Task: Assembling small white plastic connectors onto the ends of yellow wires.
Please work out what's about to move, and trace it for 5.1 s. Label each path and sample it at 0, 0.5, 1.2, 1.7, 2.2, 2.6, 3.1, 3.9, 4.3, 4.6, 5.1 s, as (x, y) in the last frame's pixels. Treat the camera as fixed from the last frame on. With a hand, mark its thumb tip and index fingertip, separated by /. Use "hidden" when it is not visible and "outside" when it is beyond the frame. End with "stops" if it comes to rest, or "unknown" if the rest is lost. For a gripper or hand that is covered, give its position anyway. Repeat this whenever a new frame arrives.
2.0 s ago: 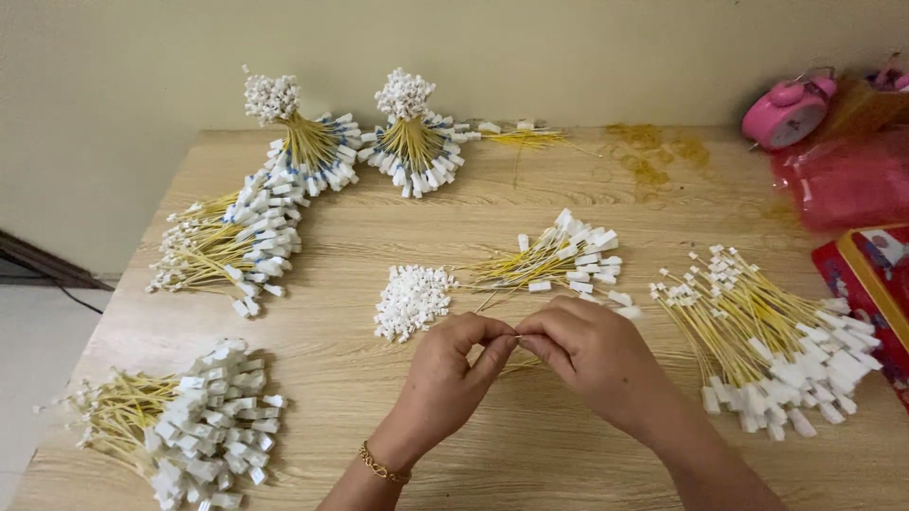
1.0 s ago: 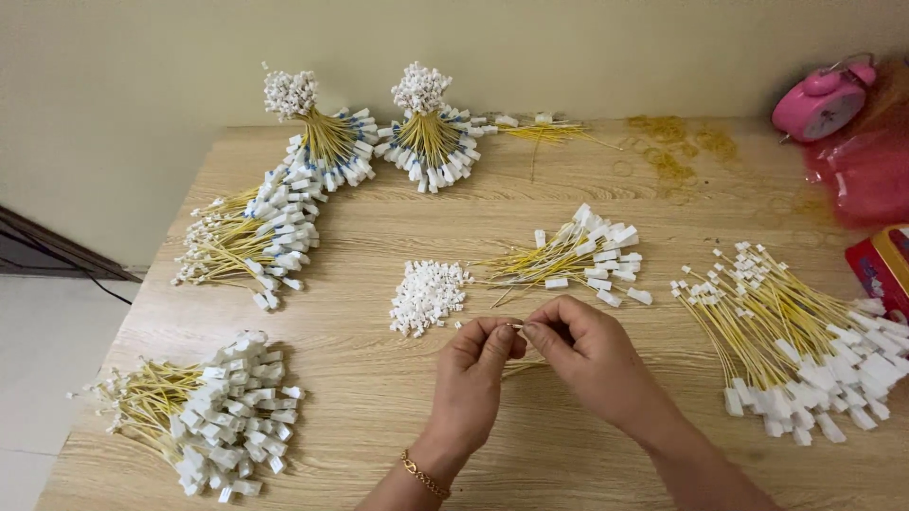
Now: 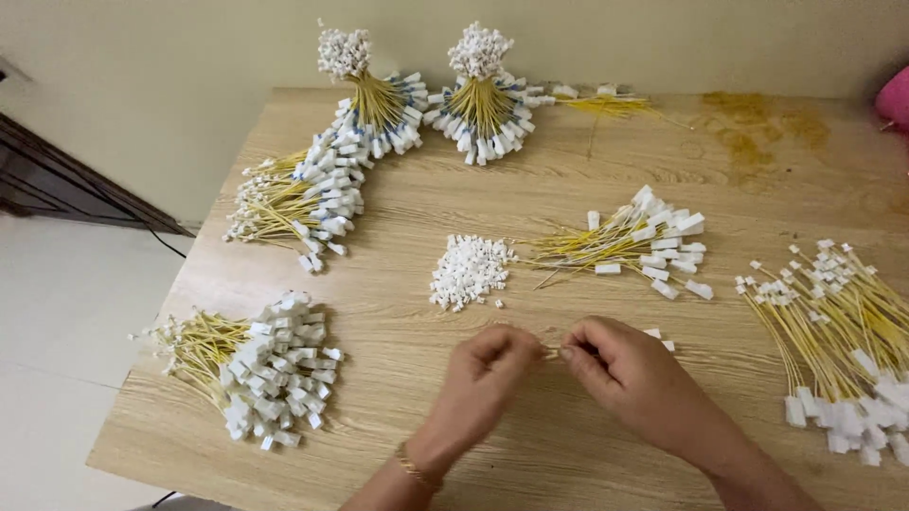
yellow wire with white plug: (557, 348) (563, 339) (575, 336) (580, 337) (593, 337) (625, 339) (625, 339) hidden hidden hidden hidden
yellow wire with white plug: hidden hidden hidden hidden hidden hidden hidden (623, 284) (608, 304) (558, 320) (560, 321)
left hand: (522, 341)/(527, 348) (500, 312)/(497, 304) (536, 325)/(549, 321) (539, 330)/(557, 321) (548, 332)/(562, 326) (544, 331)/(551, 323) (557, 339)/(564, 324) (610, 301)/(605, 268) (541, 318)/(541, 315) (549, 324)/(549, 318) (541, 327)/(549, 321)
right hand: (568, 350)/(576, 353) (574, 337)/(581, 346) (576, 339)/(582, 342) (580, 339)/(584, 338) (575, 339)/(581, 337) (603, 311)/(613, 314) (631, 269)/(641, 253) (637, 305)/(640, 272) (659, 316)/(669, 277) (563, 331)/(568, 313) (570, 329)/(572, 327)

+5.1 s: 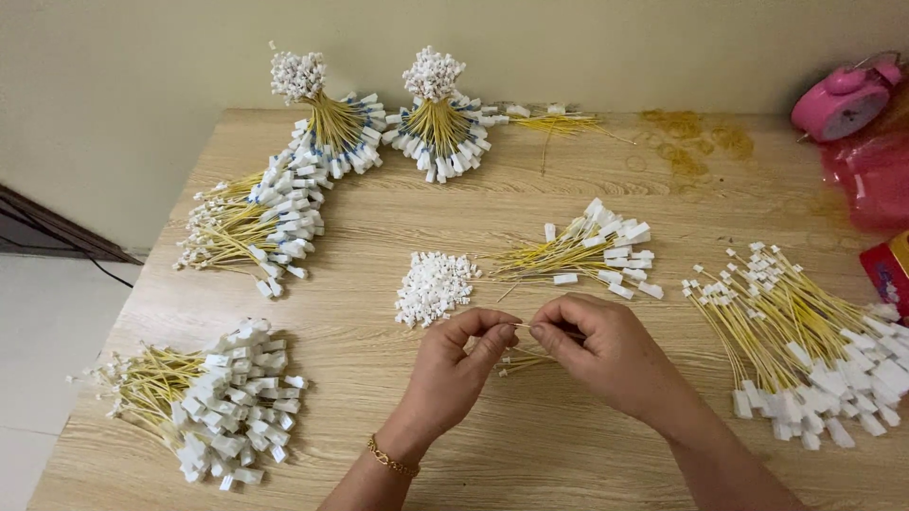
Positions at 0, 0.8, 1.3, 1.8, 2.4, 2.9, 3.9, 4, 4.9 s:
yellow wire with white plug: (525, 325) (528, 342) (529, 338) (537, 338) (541, 340) (548, 343) hidden hidden hidden
yellow wire with white plug: hidden hidden hidden hidden hidden hidden (579, 301) (569, 304) (527, 320)
small white connector: hidden hidden (470, 330) (520, 335) (530, 339) hidden hidden hidden hidden
left hand: (508, 332)/(515, 326) (421, 333)/(415, 324) (463, 336)/(462, 333) (506, 337)/(518, 327) (517, 345)/(526, 338) (487, 331)/(490, 320) (512, 320)/(511, 318) stops
right hand: (535, 332)/(537, 330) (532, 342)/(537, 341) (536, 339)/(542, 346) (544, 342)/(550, 342) (536, 347)/(540, 338) (558, 280)/(566, 272) (650, 292)/(641, 282) (621, 293)/(621, 273) (538, 325)/(538, 328)

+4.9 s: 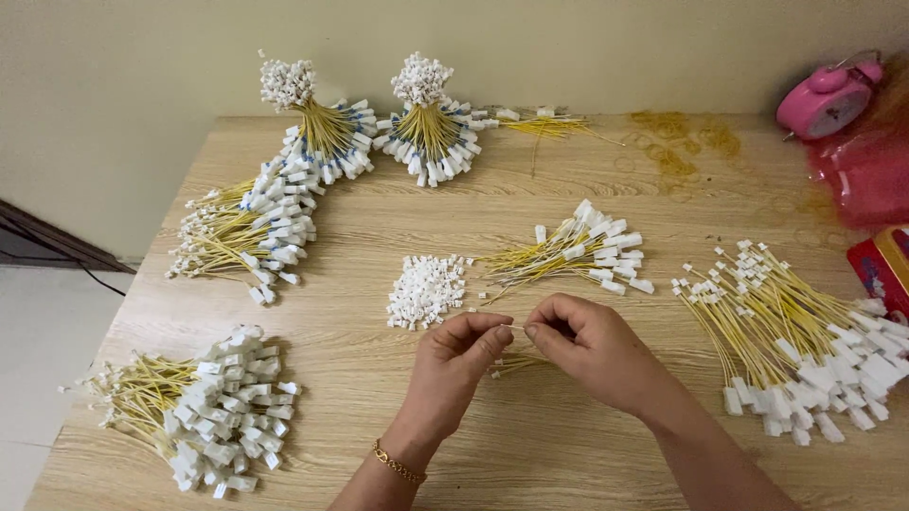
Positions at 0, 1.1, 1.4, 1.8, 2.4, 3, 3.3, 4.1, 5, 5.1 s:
yellow wire with white plug: (520, 328) (546, 311) (536, 321) (532, 324) (528, 321) (539, 366) (537, 385) (544, 382) hidden hidden
small white connector: hidden hidden hidden (521, 324) (515, 318) (510, 359) (518, 379) (526, 379) hidden hidden
left hand: (504, 334)/(510, 327) (476, 271)/(469, 270) (487, 316)/(497, 304) (510, 326)/(519, 325) (508, 324)/(515, 324) (501, 362)/(509, 344) (503, 380)/(516, 370) (514, 381)/(523, 372) (497, 369)/(496, 347) (501, 368)/(499, 346)
right hand: (531, 333)/(531, 336) (555, 315)/(556, 322) (545, 323)/(548, 331) (538, 329)/(541, 336) (537, 326)/(539, 333) (551, 366)/(553, 374) (552, 395)/(556, 399) (548, 391)/(557, 393) (576, 264)/(573, 247) (572, 263)/(569, 243)

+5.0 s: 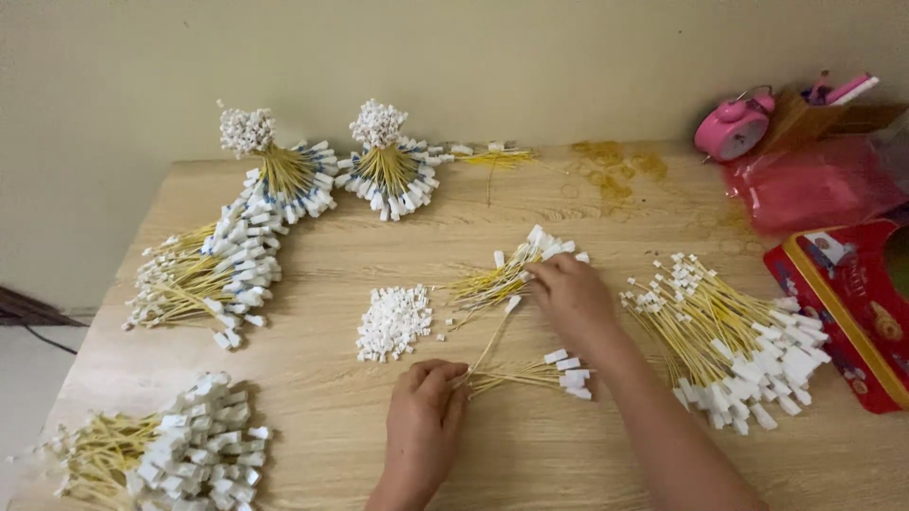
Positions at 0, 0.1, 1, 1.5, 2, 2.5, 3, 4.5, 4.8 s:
yellow wire with white plug: (494, 336) (495, 334) (501, 318) (520, 340) (487, 349) (483, 355) (477, 378) (486, 364) (488, 365)
left hand: (463, 391)/(461, 370) (466, 390)/(464, 369) (529, 360)/(524, 333) (462, 358)/(468, 359) (463, 358)/(470, 347) (461, 358)/(469, 353) (456, 383)/(458, 390) (455, 361)/(468, 352) (462, 363)/(473, 355)
right hand: (530, 288)/(527, 272) (527, 286)/(523, 269) (553, 327)/(556, 311) (579, 335)/(577, 317) (499, 357)/(500, 352) (500, 363)/(496, 362) (482, 387)/(484, 377) (494, 371)/(501, 372) (495, 373)/(504, 369)

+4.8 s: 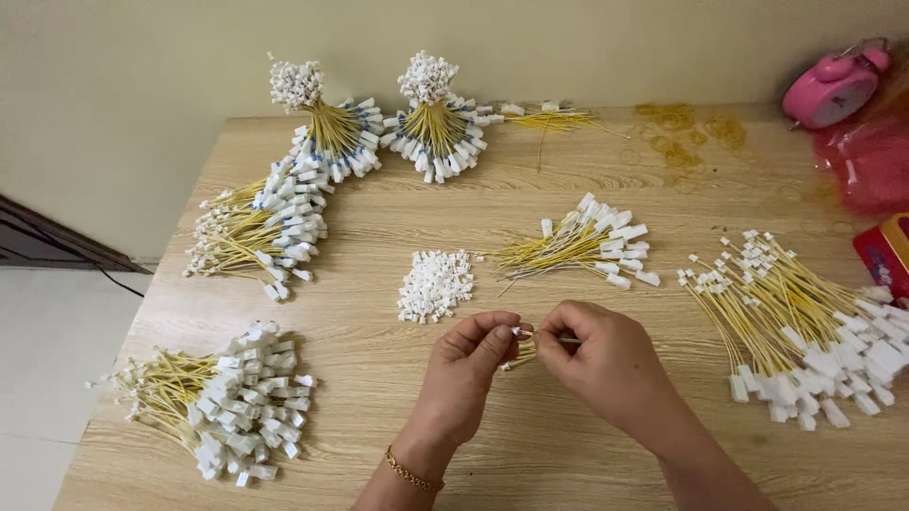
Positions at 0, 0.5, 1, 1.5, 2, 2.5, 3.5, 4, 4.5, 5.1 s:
yellow wire with white plug: (533, 334) (534, 333) (525, 335) (548, 343) hidden hidden hidden hidden hidden hidden
yellow wire with white plug: hidden hidden hidden hidden (568, 257) (562, 291) (536, 311) (524, 319) (521, 324) (521, 314)
loose bunch of yellow wires with white plugs: (577, 244) (577, 244) (577, 244) (577, 244) (582, 233) (589, 260) (576, 226) stops
left hand: (505, 330)/(517, 323) (513, 333)/(523, 325) (510, 332)/(518, 325) (490, 334)/(495, 325) (524, 326)/(520, 297) (555, 303)/(557, 277) (517, 319)/(521, 327) (508, 323)/(505, 328) (505, 333)/(517, 327) (503, 321)/(512, 323)
right hand: (540, 342)/(549, 339) (536, 336)/(542, 337) (528, 337)/(533, 340) (591, 295)/(592, 288) (609, 274)/(618, 263) (597, 303)/(598, 279) (556, 303)/(546, 292) (542, 317)/(545, 293) (530, 329)/(533, 327) (529, 322)/(534, 322)

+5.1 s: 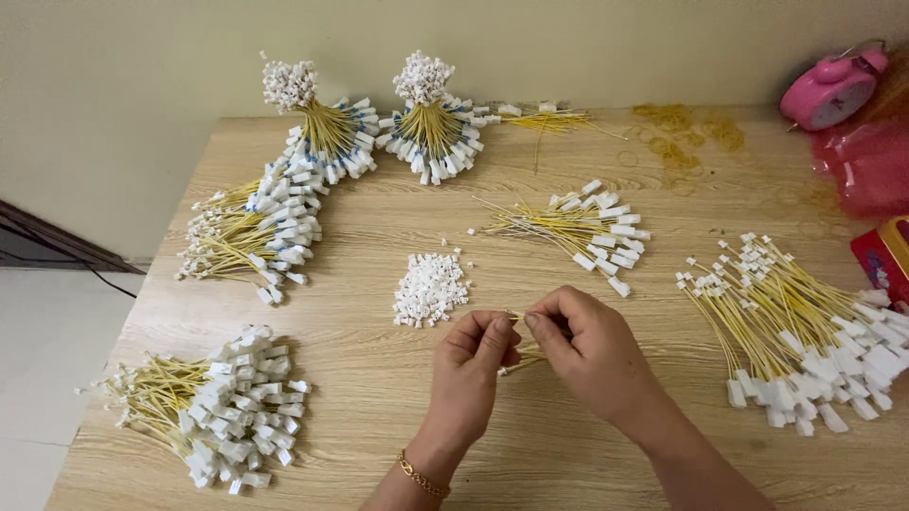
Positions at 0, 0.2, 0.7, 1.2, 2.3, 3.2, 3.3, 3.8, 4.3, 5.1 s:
yellow wire with white plug: (521, 315) (524, 317) (528, 311) (539, 323) (537, 332) hidden hidden hidden hidden hidden
yellow wire with white plug: hidden hidden hidden hidden hidden (549, 244) (543, 250) (583, 261) (561, 254) (575, 299)
loose bunch of yellow wires with white plugs: (575, 230) (575, 230) (575, 230) (575, 230) (575, 230) (575, 230) (574, 220) (584, 274) (571, 265) (576, 253)
left hand: (502, 322)/(511, 325) (505, 321)/(515, 319) (501, 315)/(500, 300) (509, 322)/(504, 319) (512, 330)/(521, 325) (511, 322)/(508, 301) (522, 311)/(515, 278) (575, 316)/(552, 273) (502, 285)/(502, 252) (506, 318)/(509, 319)
right hand: (529, 323)/(534, 323) (533, 322)/(536, 323) (537, 321)/(539, 320) (547, 326)/(551, 330) (533, 338)/(539, 337) (584, 267)/(593, 266) (589, 275)/(591, 275) (608, 261)/(606, 251) (641, 254)/(626, 252) (666, 279)/(648, 274)

